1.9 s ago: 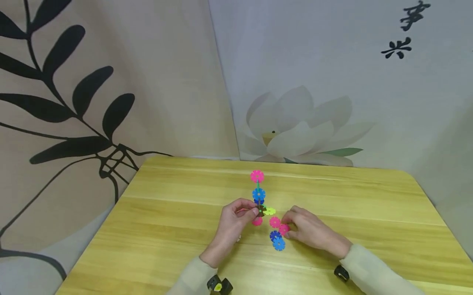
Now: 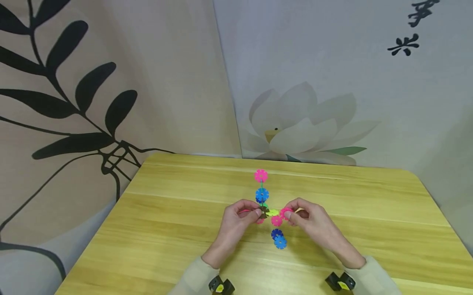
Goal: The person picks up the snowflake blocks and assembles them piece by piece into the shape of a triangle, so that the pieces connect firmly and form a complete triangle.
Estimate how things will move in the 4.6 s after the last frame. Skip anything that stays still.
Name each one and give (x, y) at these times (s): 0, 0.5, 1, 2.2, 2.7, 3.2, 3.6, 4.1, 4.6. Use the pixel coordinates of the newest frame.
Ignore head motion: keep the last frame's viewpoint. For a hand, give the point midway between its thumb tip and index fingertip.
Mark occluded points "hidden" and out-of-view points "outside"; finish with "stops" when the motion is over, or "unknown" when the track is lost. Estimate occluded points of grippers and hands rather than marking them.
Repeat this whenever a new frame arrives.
multicolored snowflake block assembly: (262, 196) (266, 197) (265, 198) (260, 197) (255, 193) (253, 192) (255, 193) stops
pink snowflake block: (286, 213) (285, 213) (284, 214) (278, 212) (274, 209) (273, 209) (274, 211) stops
pink snowflake block: (276, 220) (276, 220) (276, 220) (276, 220) (276, 220) (275, 220) (283, 221) (291, 214) (292, 211)
right hand: (279, 211) (278, 213) (278, 215) (283, 205) (274, 218) (270, 224) (276, 223) (283, 216) (284, 214)

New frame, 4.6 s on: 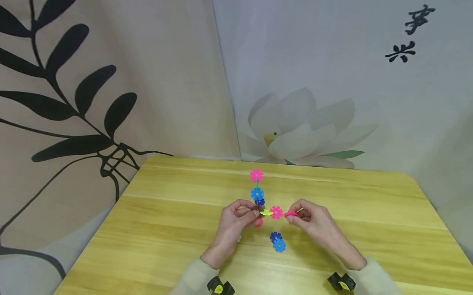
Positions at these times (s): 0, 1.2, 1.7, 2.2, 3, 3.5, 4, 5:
pink snowflake block: (291, 214) (288, 217) (289, 217) (288, 214) (281, 211) stops
light blue snowflake block: (279, 245) (279, 245) (279, 245) (279, 245) (279, 245) (279, 245) (279, 245) (287, 227)
left hand: (253, 211) (256, 212) (258, 211) (256, 208) (249, 206) stops
right hand: (283, 217) (283, 219) (283, 220) (286, 215) (286, 220) (275, 238) (271, 246) (280, 230)

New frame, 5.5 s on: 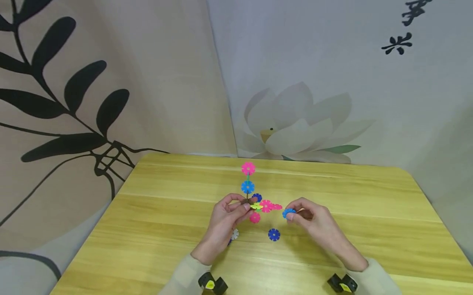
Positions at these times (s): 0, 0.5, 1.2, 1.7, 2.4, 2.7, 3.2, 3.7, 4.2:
multicolored snowflake block assembly: (248, 188) (248, 189) (251, 191) (251, 194) (248, 193) (250, 192) (253, 193) (255, 188) (259, 186)

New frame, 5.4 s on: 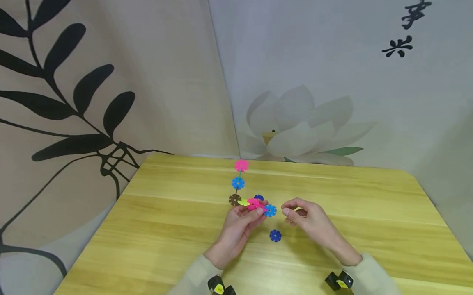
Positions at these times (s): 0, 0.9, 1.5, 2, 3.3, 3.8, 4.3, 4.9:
multicolored snowflake block assembly: (238, 184) (227, 182) (230, 183) (232, 184) (234, 194) (231, 203) (233, 206) (234, 199)
pink snowflake block: (253, 203) (244, 200) (247, 200) (249, 201) (253, 205) stops
pink snowflake block: (262, 207) (253, 203) (256, 204) (258, 204) (262, 209) stops
light blue snowflake block: (271, 211) (261, 206) (265, 207) (267, 208) (271, 210) stops
dark blue snowflake block: (276, 235) (277, 236) (279, 226) (281, 219) (280, 213) stops
left hand: (258, 207) (248, 202) (251, 203) (253, 204) (258, 206) stops
right hand: (277, 210) (269, 236) (273, 226) (275, 217) (274, 211) stops

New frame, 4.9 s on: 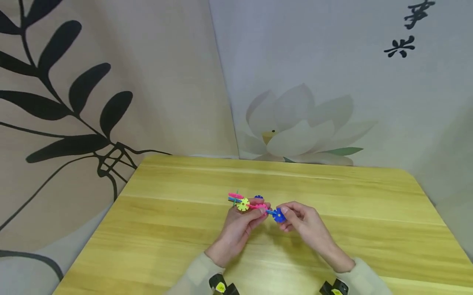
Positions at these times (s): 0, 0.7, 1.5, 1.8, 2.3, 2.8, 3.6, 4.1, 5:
multicolored snowflake block assembly: (235, 200) (239, 193) (230, 187) (215, 186) (208, 185) (213, 185) (219, 185) (222, 186) (229, 192)
pink snowflake block: (253, 206) (254, 206) (244, 201) (230, 199) (225, 199) (230, 198) (237, 198) (241, 200) (247, 204)
pink snowflake block: (263, 209) (262, 210) (251, 204) (238, 201) (234, 201) (238, 200) (244, 200) (248, 200) (255, 205)
light blue snowflake block: (271, 212) (270, 215) (260, 209) (247, 206) (242, 205) (247, 205) (254, 204) (259, 205) (265, 210)
dark blue snowflake block: (279, 215) (279, 219) (267, 213) (255, 209) (249, 208) (256, 207) (263, 206) (268, 207) (273, 211)
pink snowflake block: (257, 220) (257, 220) (257, 220) (257, 220) (257, 220) (263, 224) (279, 214) (280, 210) (284, 212)
left hand: (259, 204) (260, 206) (251, 204) (239, 200) (232, 199) (238, 198) (245, 198) (249, 198) (256, 203)
right hand: (275, 209) (276, 214) (274, 209) (263, 212) (251, 224) (257, 225) (273, 213) stops

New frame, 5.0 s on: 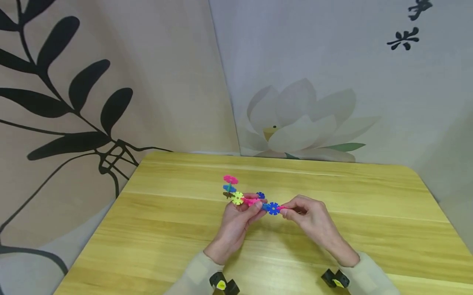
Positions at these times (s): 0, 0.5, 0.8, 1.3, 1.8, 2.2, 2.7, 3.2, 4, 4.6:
multicolored snowflake block assembly: (229, 189) (230, 183) (237, 186) (244, 186) (255, 196) (251, 203) (245, 208) (233, 208) (226, 212) (225, 213)
pink snowflake block: (248, 201) (249, 198) (255, 200) (262, 203) (274, 213) (272, 219) (263, 225) (251, 224) (244, 228) (243, 228)
pink snowflake block: (255, 202) (256, 199) (261, 201) (270, 206) (283, 214) (281, 221) (272, 225) (260, 225) (253, 229) (253, 229)
light blue snowflake block: (265, 207) (267, 204) (272, 205) (279, 208) (292, 216) (290, 222) (281, 227) (269, 227) (263, 230) (262, 230)
dark blue snowflake block: (273, 208) (276, 206) (281, 206) hidden hidden hidden hidden (277, 228) (271, 232) (271, 232)
pink snowflake block: (284, 209) (286, 208) (292, 211) (297, 210) (312, 216) (309, 221) (298, 224) (286, 230) (280, 233) (280, 233)
left hand: (256, 200) (258, 197) (264, 199) (268, 213) (238, 204) (237, 187) (240, 190) (228, 191) (220, 194) (219, 195)
right hand: (276, 211) (272, 206) (267, 204) (273, 206) (287, 213) (284, 219) (275, 224) (270, 211) (253, 195) (252, 196)

